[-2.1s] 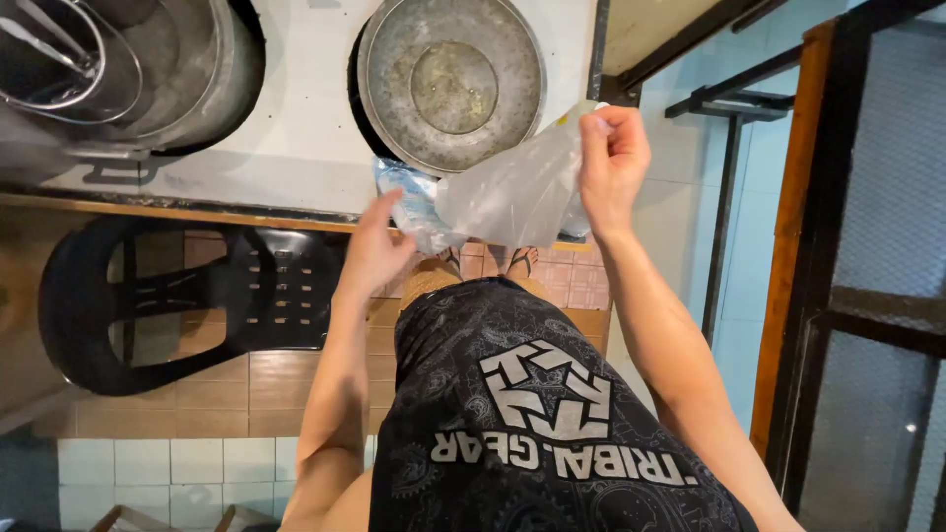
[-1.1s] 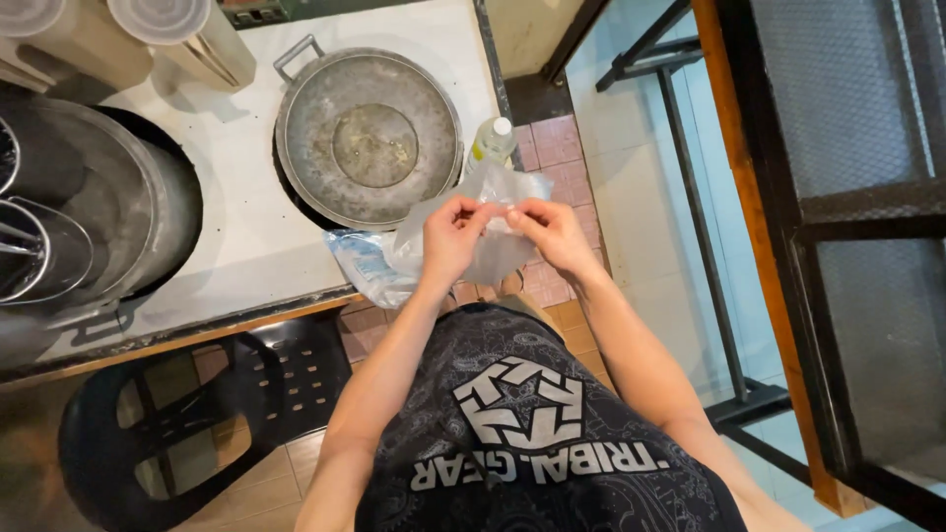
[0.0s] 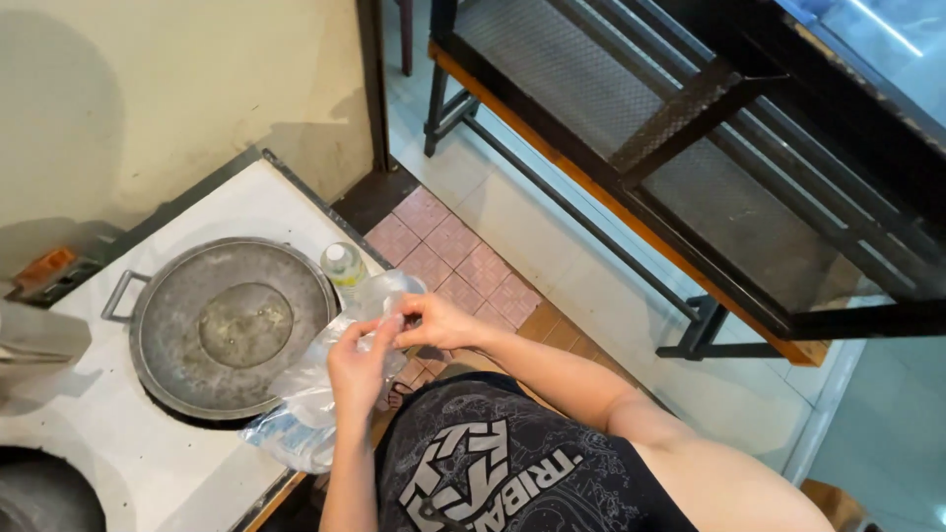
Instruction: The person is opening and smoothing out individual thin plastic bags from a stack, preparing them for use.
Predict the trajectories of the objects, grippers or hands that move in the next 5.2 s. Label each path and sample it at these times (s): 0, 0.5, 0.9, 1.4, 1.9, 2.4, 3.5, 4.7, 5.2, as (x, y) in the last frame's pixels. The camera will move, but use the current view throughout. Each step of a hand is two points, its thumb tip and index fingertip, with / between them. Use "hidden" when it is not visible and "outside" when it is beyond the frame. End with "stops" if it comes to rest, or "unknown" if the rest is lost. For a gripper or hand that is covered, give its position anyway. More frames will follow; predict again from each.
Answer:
clear thin plastic bag: (347, 347) (357, 334) (369, 338) (410, 355) (444, 348) (410, 307) (422, 303) (399, 330) (383, 319)
left hand: (393, 322)/(390, 328) (328, 333)/(320, 341) (408, 336)/(397, 317) (369, 324)/(380, 333) (400, 337)/(418, 347) (375, 309)/(384, 313) (372, 306)/(389, 310) (347, 316)/(365, 333) (389, 311)/(362, 296)
right hand: (392, 343)/(390, 333) (424, 280)/(422, 285) (408, 297)/(412, 289) (436, 307)/(432, 305) (443, 300)/(442, 307) (395, 274)/(397, 277) (421, 263)/(405, 256) (393, 315)/(394, 315) (383, 305)/(361, 289)

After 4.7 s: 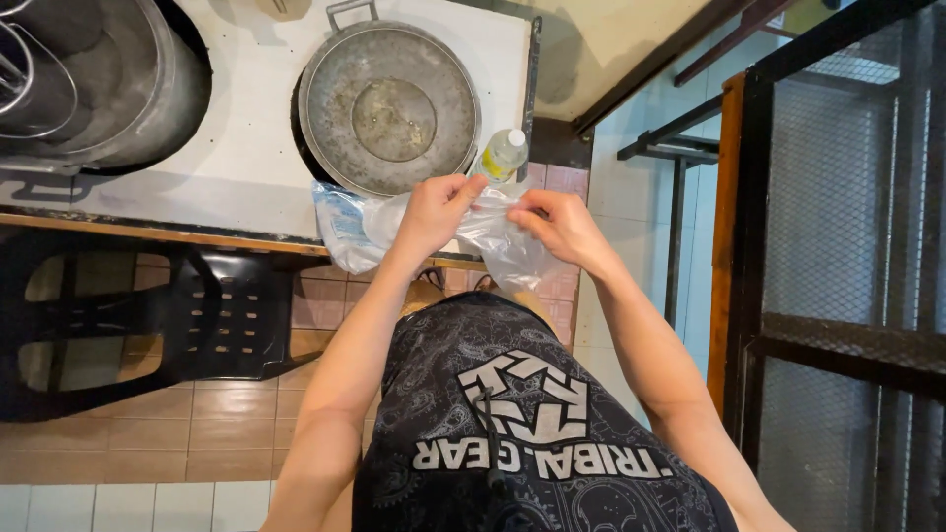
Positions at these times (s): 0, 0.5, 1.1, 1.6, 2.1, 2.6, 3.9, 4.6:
clear thin plastic bag: (500, 233) (498, 213) (519, 195) (491, 188) (496, 167) stops
left hand: (485, 180)/(478, 207) (513, 212)/(507, 180) (486, 158)/(479, 167) (463, 176)/(461, 174) (467, 219)/(465, 211) (361, 271)/(333, 261) (411, 212)/(393, 203) (326, 187)/(336, 203)
right hand: (513, 217)/(513, 218) (513, 203)/(513, 175) (572, 155)/(559, 161) (514, 163)/(513, 166) (555, 120)/(551, 118) (360, 264)/(371, 259) (441, 229)/(450, 222) (520, 185)/(515, 197)

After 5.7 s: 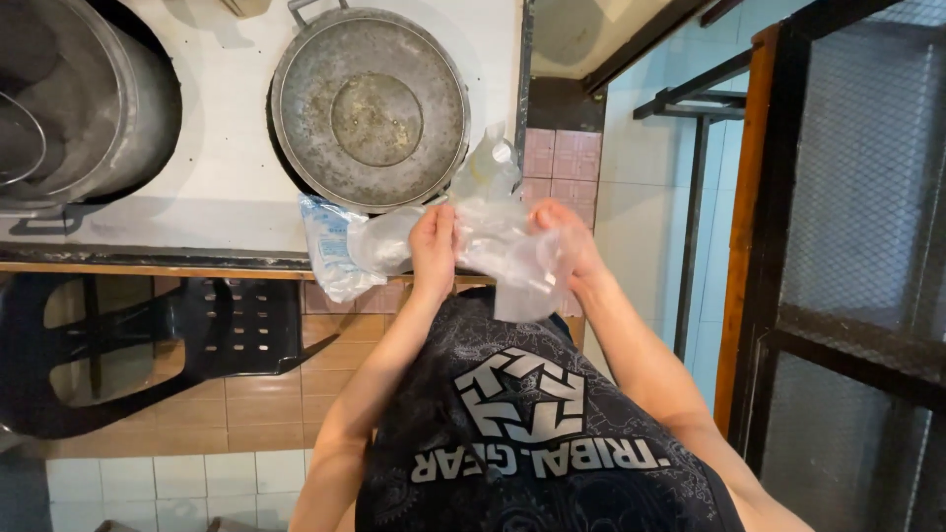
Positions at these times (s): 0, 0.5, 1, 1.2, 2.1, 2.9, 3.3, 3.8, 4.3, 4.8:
clear thin plastic bag: (510, 254) (498, 169) (480, 184) (455, 183) (460, 173) (452, 295) (450, 279) (458, 257) (494, 241) (504, 265)
left hand: (443, 209)/(454, 223) (438, 151)/(448, 158) (438, 168)/(434, 177) (385, 174)/(386, 181) (457, 201)/(438, 143) (459, 263)/(456, 254) (436, 234)/(407, 209) (468, 245)/(462, 245) (478, 281)/(457, 255) (487, 246)/(476, 248)
right hand: (535, 210)/(530, 218) (523, 138)/(521, 137) (505, 164)/(502, 170) (508, 167)/(513, 171) (477, 197)/(476, 181) (485, 263)/(479, 238) (478, 261)/(490, 257) (475, 259)/(480, 251) (547, 219)/(548, 222) (527, 271)/(517, 202)

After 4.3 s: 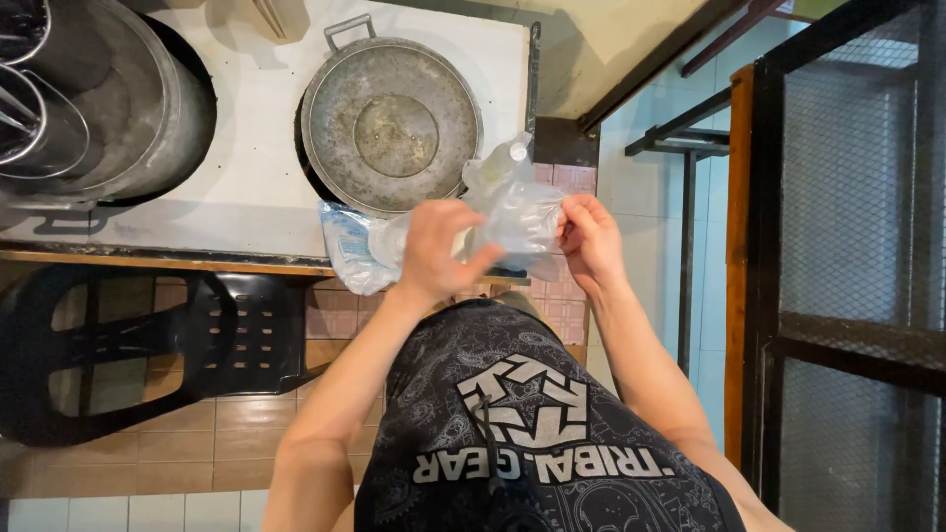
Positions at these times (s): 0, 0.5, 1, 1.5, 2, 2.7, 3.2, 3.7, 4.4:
clear thin plastic bag: (517, 222) (538, 220) (539, 162) (512, 200) (514, 165) stops
clear thin plastic bag: hidden hidden hidden hidden hidden hidden hidden (385, 248) (446, 207)
left hand: (511, 243)/(491, 218) (521, 207)/(510, 211) (511, 149)/(504, 159) (482, 189)/(479, 199) (487, 239)/(482, 236) (372, 312)/(342, 307) (381, 282)/(360, 275) (382, 291)/(347, 263) (419, 198)/(411, 218)
right hand: (567, 202)/(568, 205) (559, 227)/(548, 167) (560, 120)/(556, 132) (521, 178)/(521, 180) (556, 132)/(563, 148) (365, 279)/(372, 276) (373, 286)/(384, 281) (412, 164)/(411, 165) (492, 143)/(472, 126)

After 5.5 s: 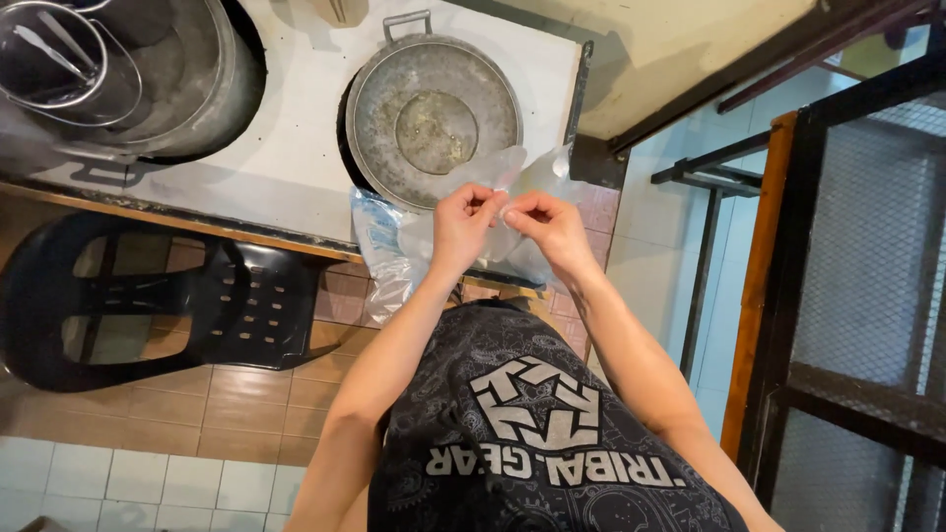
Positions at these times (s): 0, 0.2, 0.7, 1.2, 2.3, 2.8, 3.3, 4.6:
clear thin plastic bag: (485, 199) (513, 207) (515, 187) (568, 212) (532, 185) (521, 182) (519, 156) (564, 250)
left hand: (505, 194)/(499, 198) (494, 191)/(487, 198) (464, 172)/(454, 173) (547, 215)/(532, 203) (484, 189)/(484, 201) (452, 185)/(453, 192) (428, 127)/(429, 132) (532, 202)/(523, 200)
right hand: (506, 214)/(511, 214) (541, 199)/(551, 203) (573, 215)/(556, 185) (601, 198)/(594, 211) (544, 185)/(544, 193) (567, 180)/(563, 189) (634, 162)/(633, 158) (556, 228)/(557, 230)

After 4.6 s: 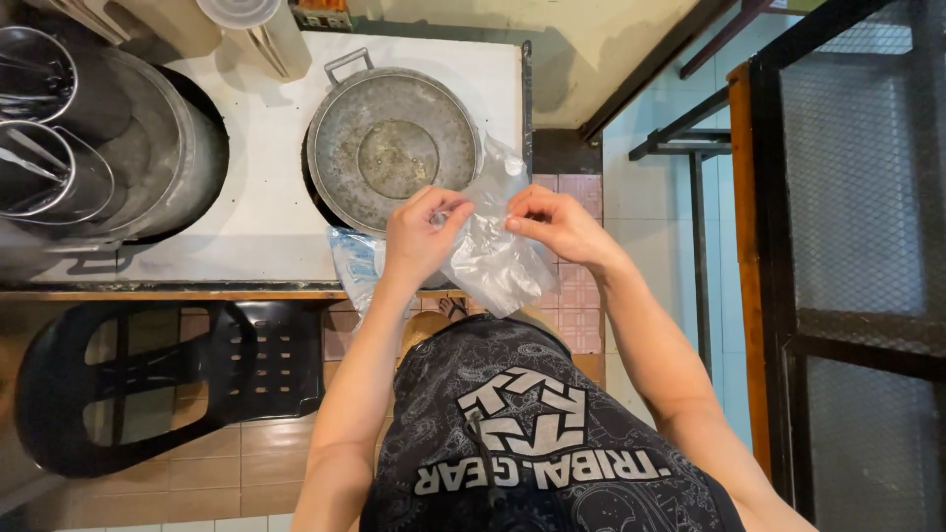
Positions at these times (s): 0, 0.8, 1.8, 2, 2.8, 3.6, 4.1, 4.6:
clear thin plastic bag: (495, 248) (499, 225) (523, 204) (518, 190) (500, 203) (452, 204) stops
left hand: (475, 208)/(467, 208) (471, 208)/(471, 208) (475, 174)/(480, 205) (471, 175)/(475, 200) (471, 207)/(475, 218) (397, 352)/(397, 348) (385, 318)/(335, 313) (355, 299)/(339, 288)
right hand: (506, 227)/(508, 229) (525, 220)/(530, 226) (569, 164)/(553, 175) (553, 149)/(556, 166) (509, 202)/(515, 197) (450, 351)/(480, 377) (376, 299)/(378, 299) (397, 199)/(389, 204)

